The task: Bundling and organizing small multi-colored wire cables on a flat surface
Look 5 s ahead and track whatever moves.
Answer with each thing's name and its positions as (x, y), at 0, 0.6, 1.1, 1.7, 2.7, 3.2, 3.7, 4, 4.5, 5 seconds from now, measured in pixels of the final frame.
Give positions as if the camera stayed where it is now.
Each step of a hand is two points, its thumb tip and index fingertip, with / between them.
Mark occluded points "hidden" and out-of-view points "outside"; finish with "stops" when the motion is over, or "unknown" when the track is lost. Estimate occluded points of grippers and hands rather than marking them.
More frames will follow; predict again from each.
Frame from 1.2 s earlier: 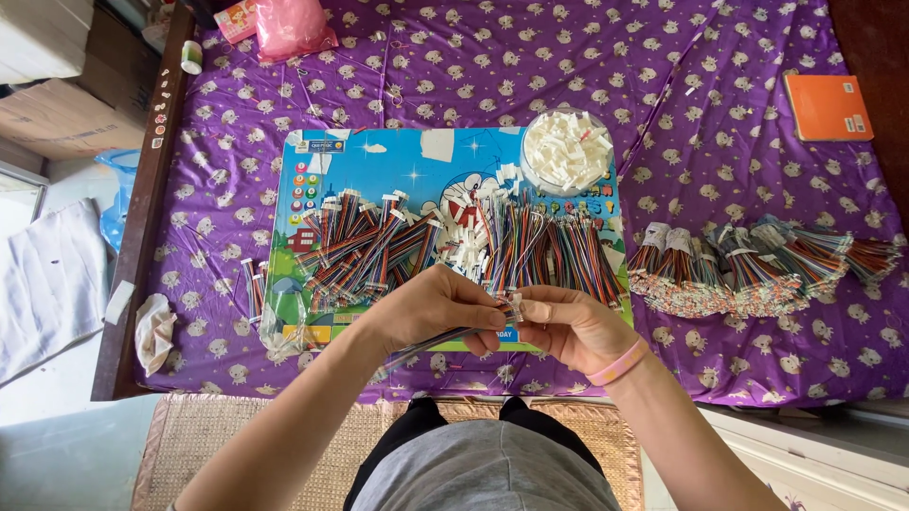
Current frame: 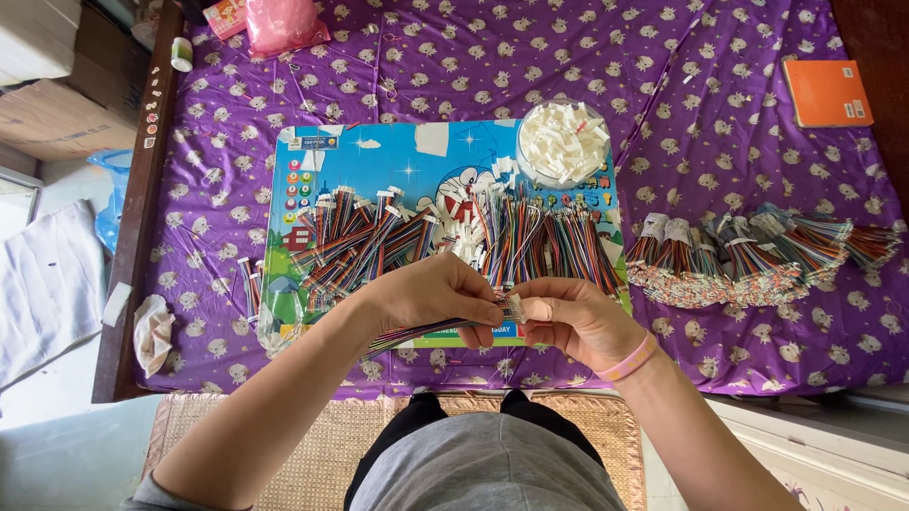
multi-colored wire cable with white connectors: (430, 331) (427, 337) (425, 343) (438, 343) (479, 306) (476, 326) (383, 252) stops
small bunch of multi-colored wires: hidden hidden hidden hidden hidden hidden hidden (567, 254) (582, 247) (540, 228)
left hand: (502, 318)/(503, 324) (501, 324)/(500, 331) (498, 326)/(501, 333) (503, 323)/(507, 346) (494, 311)/(487, 335) (490, 326)/(493, 348) (425, 233)/(418, 207) (478, 257)/(480, 240) (485, 280)/(490, 289) (534, 272)/(526, 287)
right hand: (529, 308)/(513, 297) (525, 312)/(508, 301) (522, 315)/(513, 312) (508, 319)/(505, 319) (513, 303)/(508, 300) (501, 323)/(502, 323) (563, 301)/(584, 300) (552, 281)/(571, 283) (596, 258)/(591, 282) (546, 273)/(549, 268)

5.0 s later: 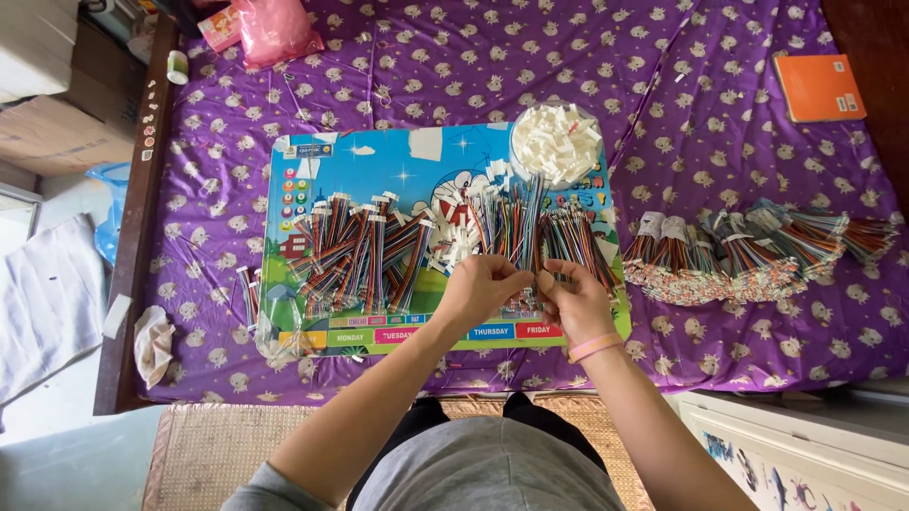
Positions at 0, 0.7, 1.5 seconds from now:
small bunch of multi-colored wires: (533, 231) (513, 214) (483, 231)
left hand: (527, 275)/(520, 290) (521, 265)/(509, 278) (501, 243)/(516, 248)
right hand: (541, 275)/(543, 270) (545, 273)/(524, 290) (513, 303)/(516, 309)

